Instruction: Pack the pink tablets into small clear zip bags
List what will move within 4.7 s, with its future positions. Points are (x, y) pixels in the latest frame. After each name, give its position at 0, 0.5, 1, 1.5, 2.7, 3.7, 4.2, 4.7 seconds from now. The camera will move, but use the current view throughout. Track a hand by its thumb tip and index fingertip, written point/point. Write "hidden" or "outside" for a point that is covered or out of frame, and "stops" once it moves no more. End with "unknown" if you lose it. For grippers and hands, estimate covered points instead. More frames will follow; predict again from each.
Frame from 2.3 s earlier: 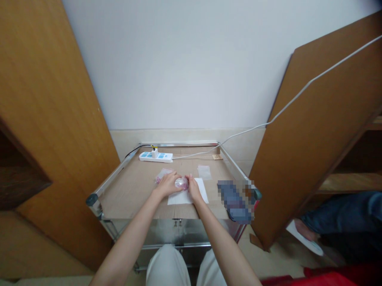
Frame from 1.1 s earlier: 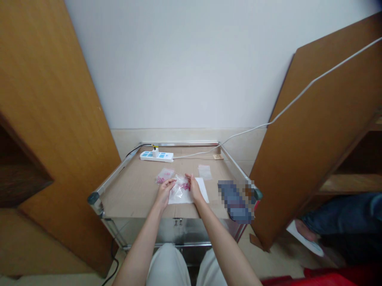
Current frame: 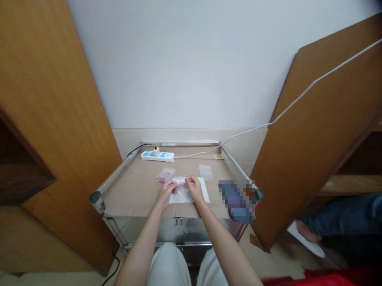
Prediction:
small clear zip bag: (180, 188) (180, 192) (179, 196) (180, 195) stops

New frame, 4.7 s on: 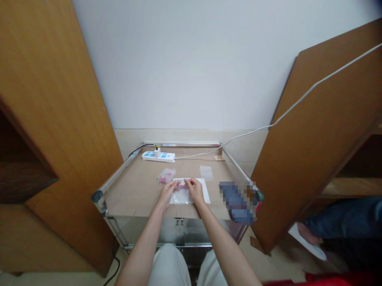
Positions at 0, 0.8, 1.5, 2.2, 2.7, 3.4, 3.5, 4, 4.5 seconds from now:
small clear zip bag: (180, 193) (181, 183) (203, 170) (204, 171) stops
left hand: (178, 182)/(181, 182) (174, 180)/(173, 176) (175, 181)/(174, 177) (175, 182)/(176, 179) (176, 183)/(178, 181) (179, 182)/(179, 182) (179, 183)/(179, 182) (177, 182)/(176, 181) (169, 179)/(171, 175)
right hand: (186, 180)/(185, 185) (191, 178)/(187, 180) (206, 167)/(207, 165) (206, 172)/(206, 167) (195, 178)/(194, 175) (194, 179)/(192, 176) (194, 179)/(192, 176) (193, 181)/(191, 178) (193, 181)/(189, 179)

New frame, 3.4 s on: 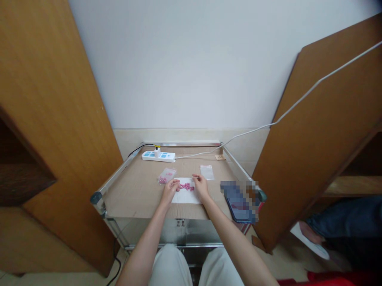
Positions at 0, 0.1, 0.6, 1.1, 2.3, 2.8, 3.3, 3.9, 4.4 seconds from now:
small clear zip bag: hidden hidden (168, 174) (170, 173) (172, 171) (179, 177) (180, 182) stops
left hand: (180, 183)/(180, 182) (180, 183)/(180, 182) (177, 182)/(177, 181) (170, 179)/(171, 175) (168, 167)/(168, 168) (174, 176)/(172, 176) (181, 182)/(180, 182) (181, 181)/(182, 182) (183, 184)/(182, 184)
right hand: (195, 179)/(193, 175) (194, 179)/(193, 176) (193, 181)/(191, 178) (194, 181)/(190, 179) (194, 180)/(191, 178) (192, 179)/(190, 180) (188, 183)/(186, 182) (186, 185)/(184, 184) (187, 185)/(184, 186)

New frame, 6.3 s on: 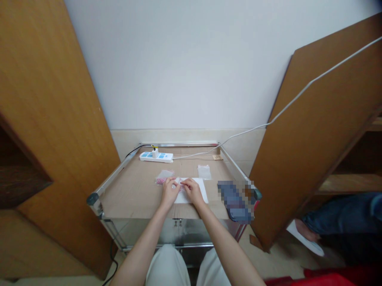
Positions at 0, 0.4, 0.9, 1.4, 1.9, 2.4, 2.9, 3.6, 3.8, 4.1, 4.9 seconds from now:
left hand: (178, 185)/(178, 188) (173, 182)/(175, 181) (167, 182)/(168, 177) (178, 194)/(178, 178) (180, 192)/(181, 180) (181, 193)/(180, 179) (180, 191)/(179, 177) (188, 191)/(187, 178) stops
right hand: (186, 186)/(181, 184) (184, 184)/(181, 182) (182, 185)/(180, 183) (180, 187)/(180, 184) (180, 188)/(180, 184) (183, 187)/(179, 182) (193, 179)/(188, 176) (193, 177)/(186, 175) stops

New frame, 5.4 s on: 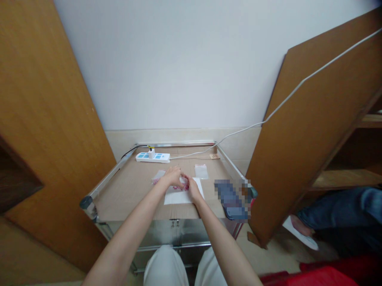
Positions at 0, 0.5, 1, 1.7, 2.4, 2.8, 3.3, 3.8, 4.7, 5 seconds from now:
left hand: (184, 189)/(184, 179) (183, 189)/(184, 178) (184, 183)/(182, 172) (174, 177)/(174, 174) (173, 177)/(174, 175) (180, 189)/(177, 175) (179, 187)/(177, 175) stops
right hand: (189, 177)/(182, 175) (188, 177)/(183, 176) (188, 176)/(184, 181) (187, 178)/(184, 182) (183, 182)/(184, 180) (184, 181)/(180, 182) (181, 183)/(180, 183) (180, 184)/(179, 184) (180, 183)/(177, 181) (182, 181)/(178, 182)

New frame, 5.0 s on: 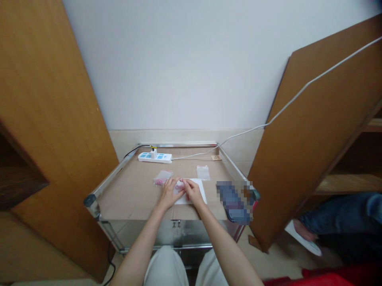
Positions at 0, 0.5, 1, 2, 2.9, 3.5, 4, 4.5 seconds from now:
small clear zip bag: (178, 187) (178, 187) (180, 183) (183, 184) (179, 189) (179, 192) (179, 194) (179, 197)
left hand: (183, 190)/(182, 178) (183, 188)/(180, 177) (184, 186)/(182, 176) (185, 189)/(187, 179) (174, 182)/(173, 178) (175, 183)/(176, 184) (176, 184)/(177, 185) (177, 185)/(178, 187)
right hand: (185, 182)/(180, 182) (191, 179)/(185, 182) (195, 176)/(190, 176) (193, 176)/(185, 180) (187, 180)/(186, 183) (186, 181)/(185, 183) (185, 182)/(184, 186) (184, 184)/(184, 187)

